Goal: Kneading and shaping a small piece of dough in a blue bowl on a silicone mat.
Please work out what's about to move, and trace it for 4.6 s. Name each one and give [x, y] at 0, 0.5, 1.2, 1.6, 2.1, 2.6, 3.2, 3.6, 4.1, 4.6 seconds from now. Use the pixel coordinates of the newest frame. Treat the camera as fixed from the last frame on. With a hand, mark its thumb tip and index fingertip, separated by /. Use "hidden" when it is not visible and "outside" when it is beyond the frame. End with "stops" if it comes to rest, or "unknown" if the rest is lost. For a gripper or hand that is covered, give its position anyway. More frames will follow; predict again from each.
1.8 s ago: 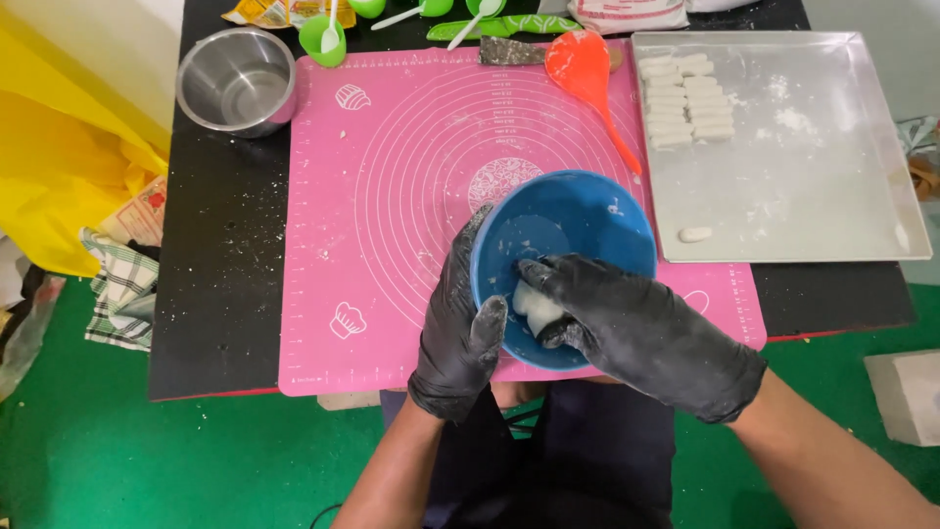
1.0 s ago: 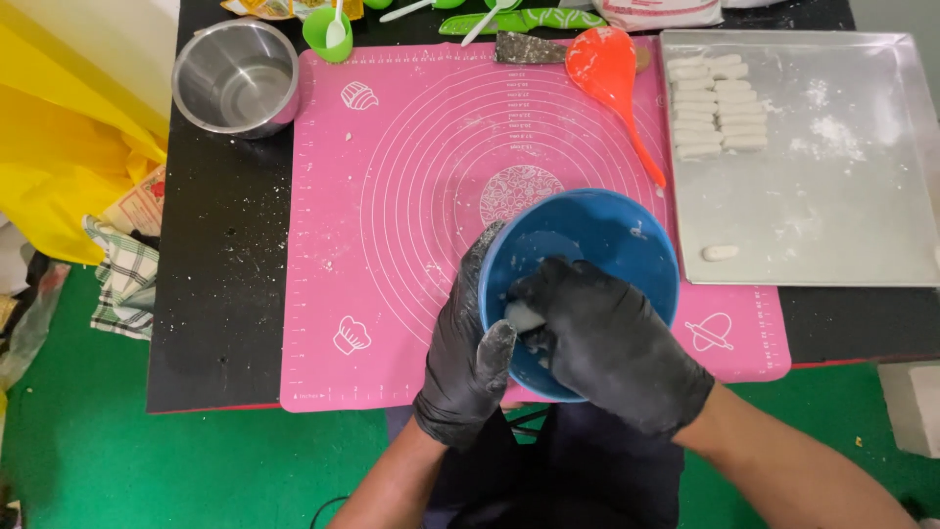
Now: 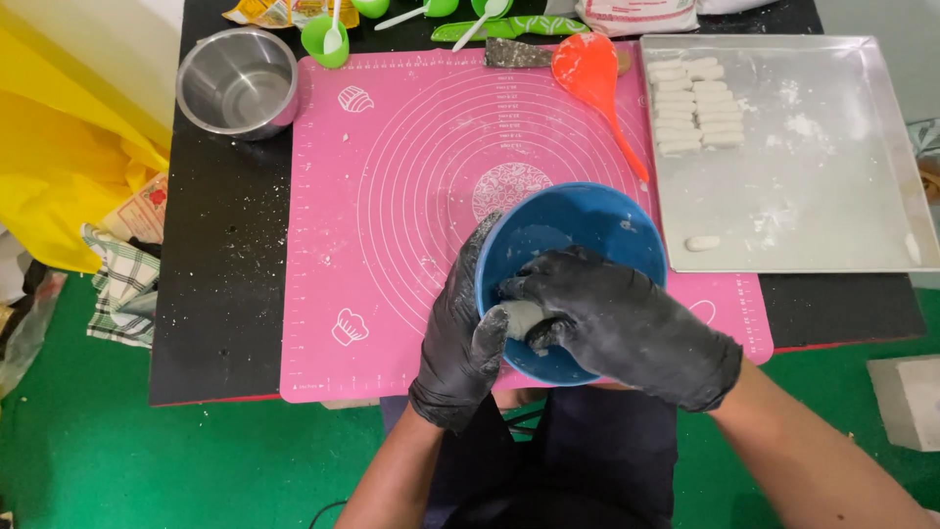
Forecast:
blue plastic bowl: [571, 284] [572, 277] [579, 285] [579, 282] [520, 166] [518, 168] [524, 147] [520, 141] [511, 137] [519, 137]
lump of white dough: [520, 317] [517, 296] [549, 330] [529, 309] [486, 194] [464, 203] [482, 173] [494, 124] [461, 173] [486, 133]
left hand: [502, 301]/[490, 220] [501, 293]/[487, 214] [500, 291]/[488, 216] [501, 275]/[495, 210] [472, 132]/[469, 81] [484, 180]/[472, 95] [463, 132]/[465, 90] [464, 144]/[460, 81] [446, 128]/[468, 101] [446, 129]/[466, 84]
right hand: [554, 330]/[520, 304] [498, 301]/[500, 264] [567, 317]/[522, 303] [545, 307]/[498, 260] [490, 176]/[472, 130] [494, 200]/[475, 172] [481, 177]/[476, 142] [492, 119]/[501, 87] [480, 187]/[467, 159] [488, 157]/[479, 104]

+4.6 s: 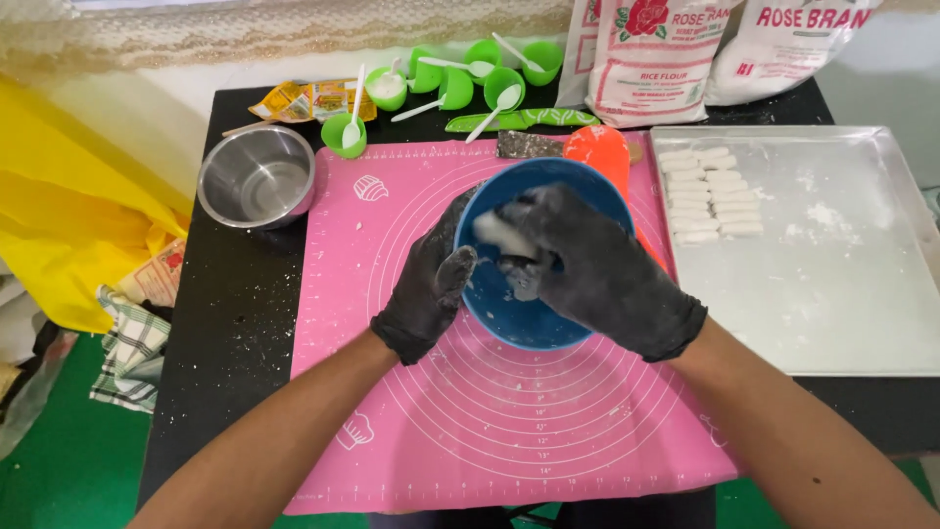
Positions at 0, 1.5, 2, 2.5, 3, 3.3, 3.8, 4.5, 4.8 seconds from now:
blue plastic bowl: [543, 253] [548, 257] [552, 257] [555, 240] [557, 258] [566, 255] [569, 258] [554, 257] [550, 256]
lump of white dough: [508, 241] [507, 301] [529, 312] [525, 276] [518, 302] [540, 293] [504, 268] [510, 252] [514, 289]
left hand: [471, 249]/[490, 197] [494, 240]/[517, 215] [485, 232]/[506, 193] [499, 241]/[514, 203] [494, 254]/[513, 217] [504, 256]/[529, 221] [502, 259]/[523, 225] [479, 245]/[507, 203] [476, 243]/[505, 203]
right hand: [510, 264]/[502, 214] [517, 324]/[488, 268] [555, 304]/[517, 274] [522, 290]/[502, 245] [536, 324]/[513, 279] [527, 304]/[526, 261] [494, 285]/[489, 252] [523, 270]/[519, 208] [537, 292]/[502, 252]

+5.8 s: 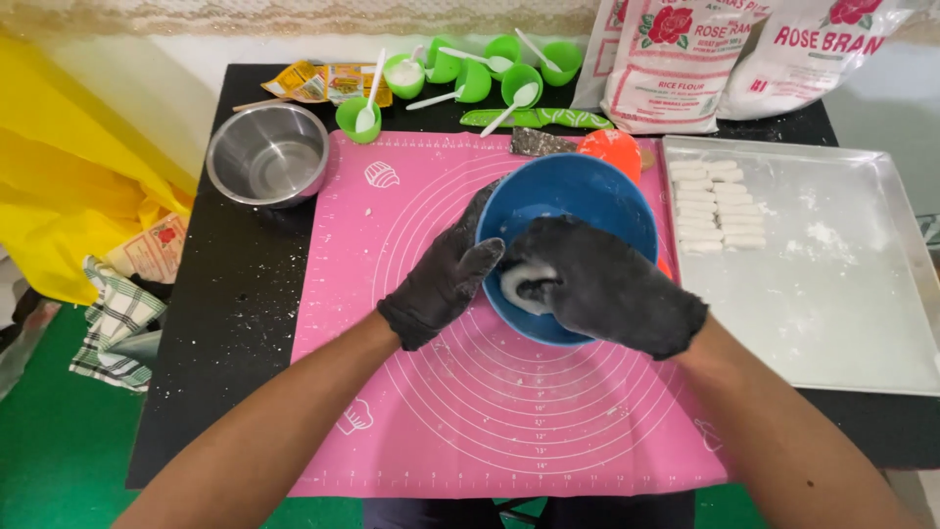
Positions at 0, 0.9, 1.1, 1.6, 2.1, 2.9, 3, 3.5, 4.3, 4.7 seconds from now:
lump of white dough: [526, 285] [522, 279] [513, 292] [526, 257] [522, 290] [510, 255] [510, 266] [534, 293] [535, 258] [509, 268]
left hand: [511, 240]/[531, 200] [495, 232]/[516, 190] [497, 232]/[523, 205] [498, 233]/[525, 195] [501, 226]/[534, 213] [498, 226]/[524, 215] [497, 226]/[525, 217] [496, 235]/[526, 214] [498, 223]/[531, 198] [501, 232]/[526, 206]
right hand: [542, 281]/[519, 252] [544, 293]/[516, 239] [537, 292]/[498, 260] [506, 264]/[514, 218] [505, 315]/[494, 283] [512, 279]/[500, 236] [514, 290]/[499, 250] [542, 323]/[528, 270] [514, 265]/[521, 228] [509, 292]/[485, 254]

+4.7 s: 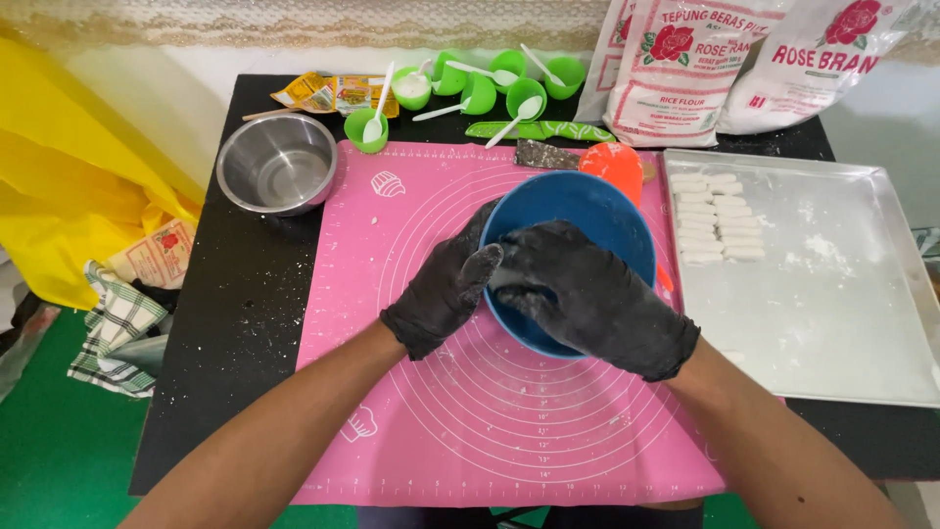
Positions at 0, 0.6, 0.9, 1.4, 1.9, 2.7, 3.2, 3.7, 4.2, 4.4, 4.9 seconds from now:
lump of white dough: [513, 278] [529, 255] [537, 253] [532, 267] [527, 281] [536, 293] [525, 288] [540, 310] [527, 313] [535, 297] [513, 267]
right hand: [513, 301]/[489, 263] [544, 271]/[548, 231] [522, 278]/[519, 237] [523, 311]/[507, 296] [523, 300]/[510, 280] [534, 314]/[519, 296] [555, 311]/[534, 270] [555, 340]/[538, 279] [532, 313]/[517, 293] [515, 316]/[524, 284] [515, 297]/[509, 249]

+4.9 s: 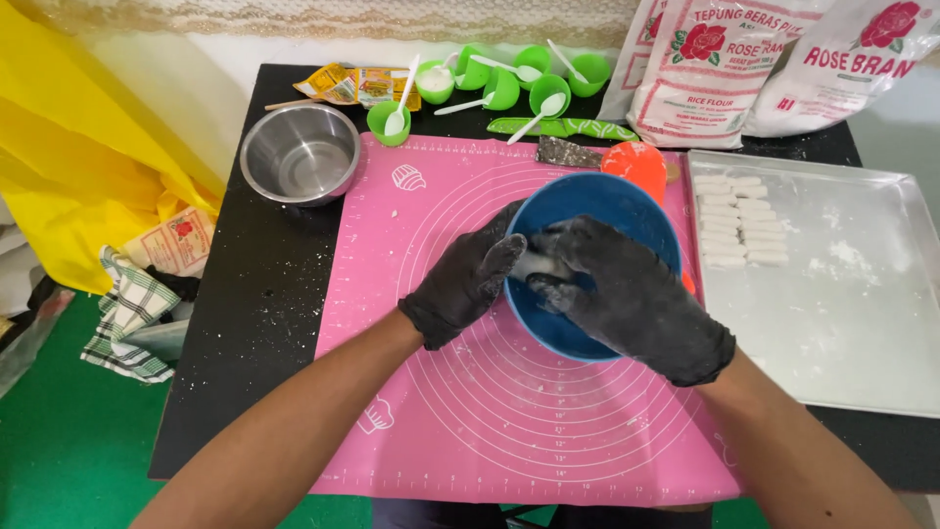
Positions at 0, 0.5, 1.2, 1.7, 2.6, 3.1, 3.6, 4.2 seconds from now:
lump of white dough: [538, 264] [539, 294] [553, 256] [553, 309] [537, 297] [530, 284] [547, 254] [548, 299]
left hand: [536, 233]/[554, 229] [528, 231]/[551, 224] [535, 242]/[559, 220] [525, 251]/[552, 222] [523, 249]/[558, 228] [526, 247]/[557, 243] stops
right hand: [539, 294]/[534, 246] [544, 324]/[530, 277] [539, 269]/[558, 233] [545, 317]/[547, 269] [525, 312]/[528, 270] [521, 299]/[523, 265] [548, 262]/[553, 213] [532, 333]/[520, 274]

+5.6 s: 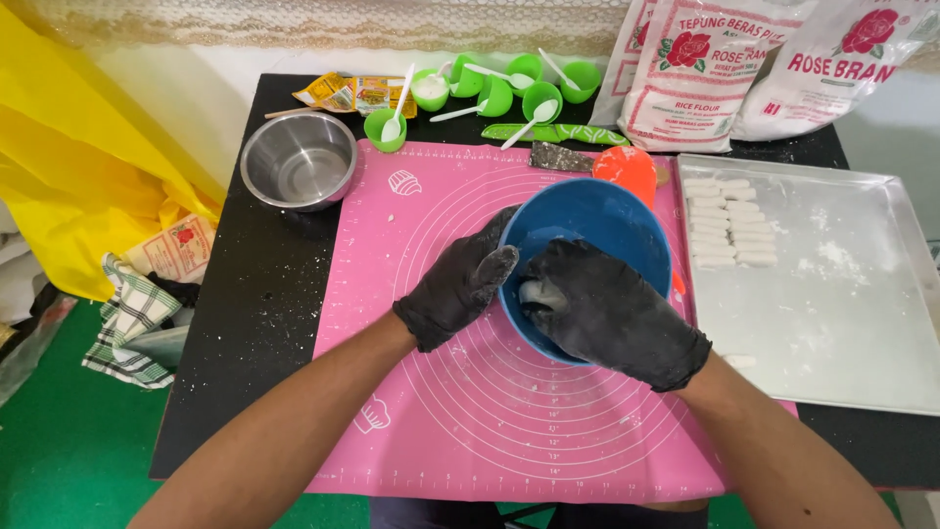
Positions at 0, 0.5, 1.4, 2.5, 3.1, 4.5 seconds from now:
lump of white dough: [539, 294] [538, 272] [534, 264] [557, 269] [547, 285] [551, 276]
left hand: [522, 245]/[545, 230] [520, 237]/[543, 205] [517, 238]/[541, 206] [522, 246]/[547, 214] stops
right hand: [527, 312]/[530, 273] [520, 292]/[525, 247] [538, 277]/[534, 233] [539, 287]/[536, 252] [536, 311]/[526, 270] [532, 290]/[542, 264]

